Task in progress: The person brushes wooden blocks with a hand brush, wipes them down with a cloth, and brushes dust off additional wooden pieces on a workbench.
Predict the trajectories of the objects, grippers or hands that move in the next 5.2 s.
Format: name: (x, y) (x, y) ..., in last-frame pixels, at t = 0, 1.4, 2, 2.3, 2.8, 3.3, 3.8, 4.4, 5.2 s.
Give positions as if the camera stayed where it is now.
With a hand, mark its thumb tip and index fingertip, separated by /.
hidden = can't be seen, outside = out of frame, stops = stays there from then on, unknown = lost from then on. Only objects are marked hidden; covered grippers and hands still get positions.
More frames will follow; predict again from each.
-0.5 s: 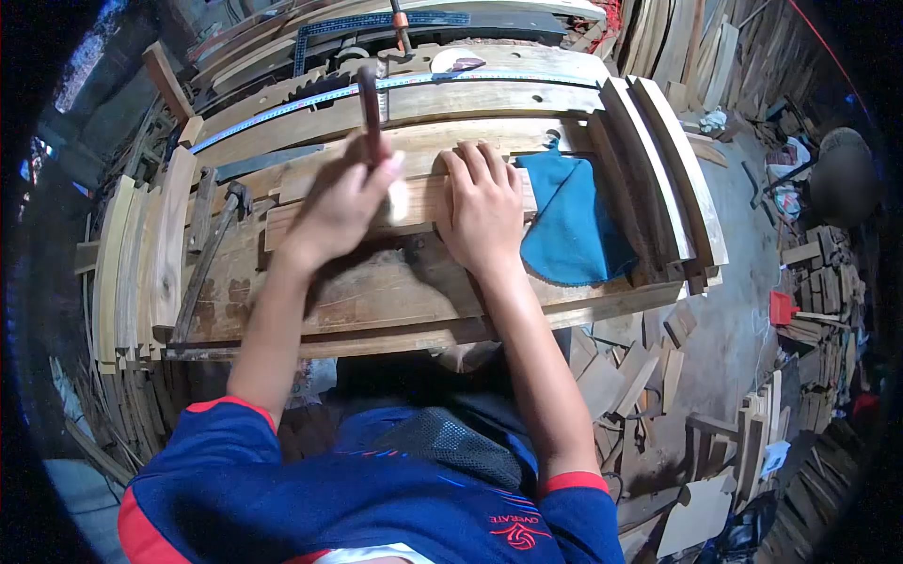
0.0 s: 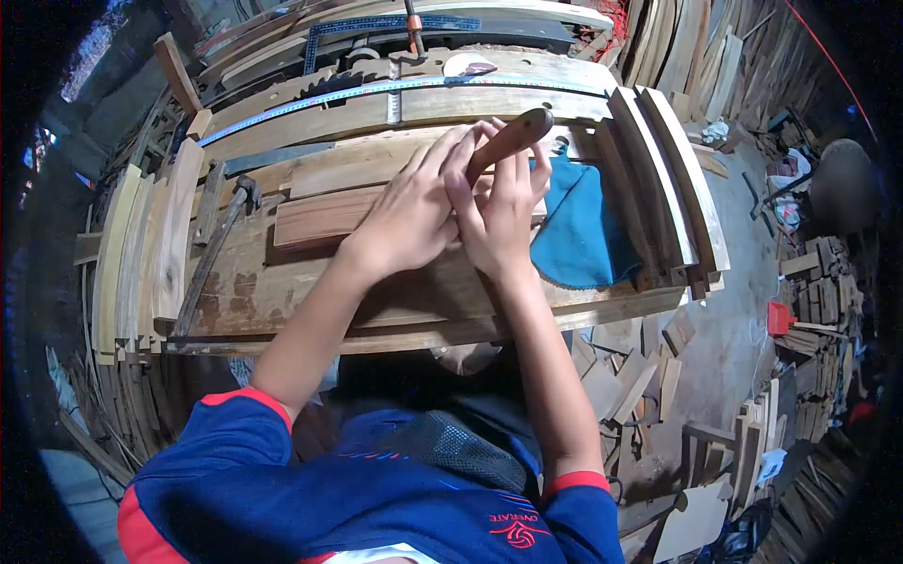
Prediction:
wooden-handled brush with pale bristles: (487, 155) (383, 173) (384, 180) (387, 186) (389, 188) (403, 148) (356, 182) (292, 187) (370, 174)
right hand: (458, 171)/(486, 129) (381, 186)/(391, 170) (386, 194)/(391, 177) (389, 194)/(396, 183) (393, 198)/(395, 180) (394, 156)/(406, 152) (345, 190)/(350, 174) (336, 240)/(324, 181) (445, 184)/(460, 144)

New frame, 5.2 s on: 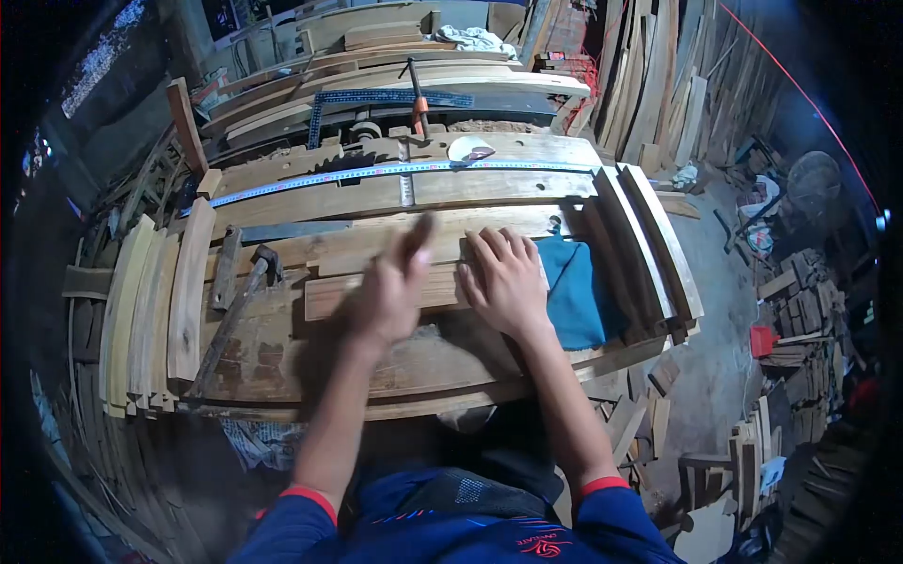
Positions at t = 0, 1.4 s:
wooden-handled brush with pale bristles: (405, 261) (380, 313)
left hand: (419, 246)/(418, 244) (394, 297)/(399, 278)
right hand: (465, 268)/(476, 232) (595, 368)/(611, 194)

